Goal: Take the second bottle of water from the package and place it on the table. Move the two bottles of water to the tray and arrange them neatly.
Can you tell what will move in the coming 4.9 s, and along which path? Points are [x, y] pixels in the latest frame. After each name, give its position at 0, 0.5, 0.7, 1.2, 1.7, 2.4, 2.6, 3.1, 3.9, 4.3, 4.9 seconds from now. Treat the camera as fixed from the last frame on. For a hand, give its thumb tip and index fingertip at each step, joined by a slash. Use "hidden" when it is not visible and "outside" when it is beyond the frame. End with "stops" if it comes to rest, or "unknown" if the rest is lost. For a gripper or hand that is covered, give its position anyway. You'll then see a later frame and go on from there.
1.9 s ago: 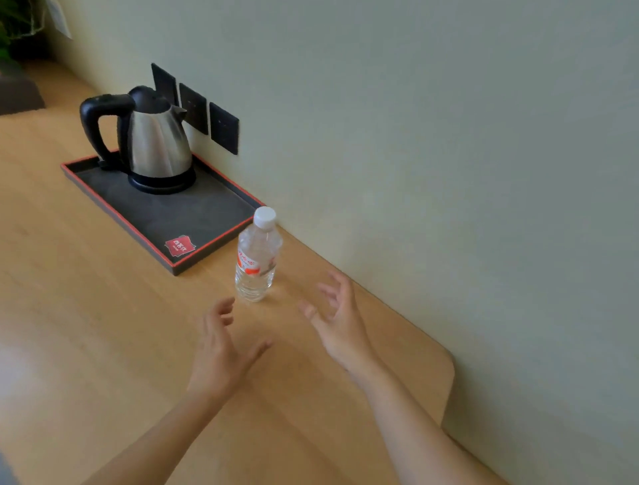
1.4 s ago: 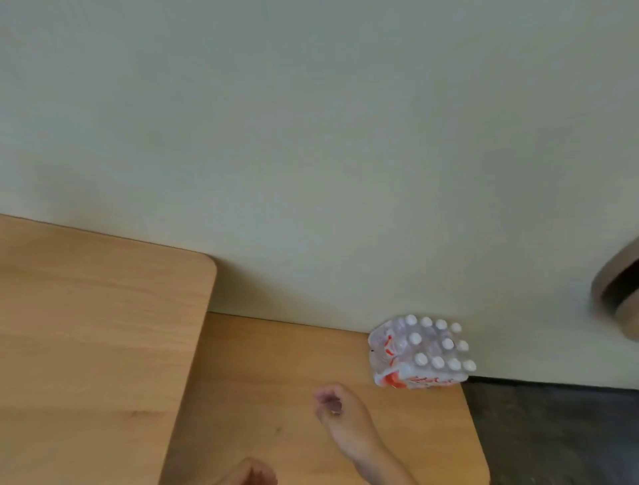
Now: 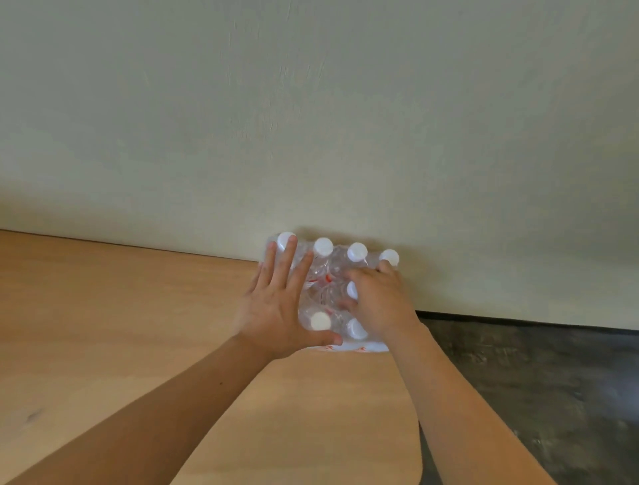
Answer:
clear water bottle with red and white label: [351, 292] [352, 291] [356, 280] [565, 143] hidden hidden hidden hidden hidden hidden hidden
left hand: [342, 339]/[305, 246] [343, 336]/[305, 245] [345, 338]/[307, 246] [491, 299]/[407, 174] unknown
right hand: [333, 296]/[339, 273] [347, 296]/[341, 283] [353, 286]/[354, 261] unknown

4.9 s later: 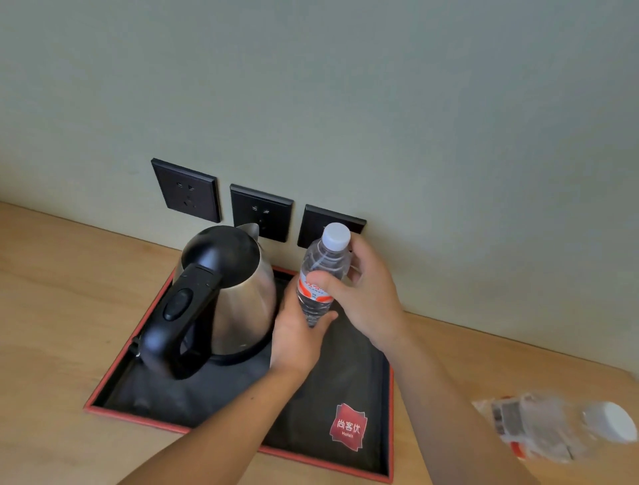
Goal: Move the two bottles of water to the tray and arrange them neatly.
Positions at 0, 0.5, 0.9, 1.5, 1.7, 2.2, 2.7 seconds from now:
clear water bottle with red and white label: [544, 427] [544, 427] [544, 427] [525, 414] [511, 381] [388, 284] [379, 294]
left hand: [333, 315]/[309, 278] [379, 462]/[351, 386] outside/[467, 416] [517, 442]/[490, 388] [508, 417]/[489, 364] [390, 323]/[368, 281] [383, 329]/[359, 284]
right hand: [311, 277]/[324, 246] [400, 376]/[416, 348] outside [542, 440]/[560, 393] [524, 395]/[535, 349] [386, 285]/[398, 251] [377, 303]/[387, 271]

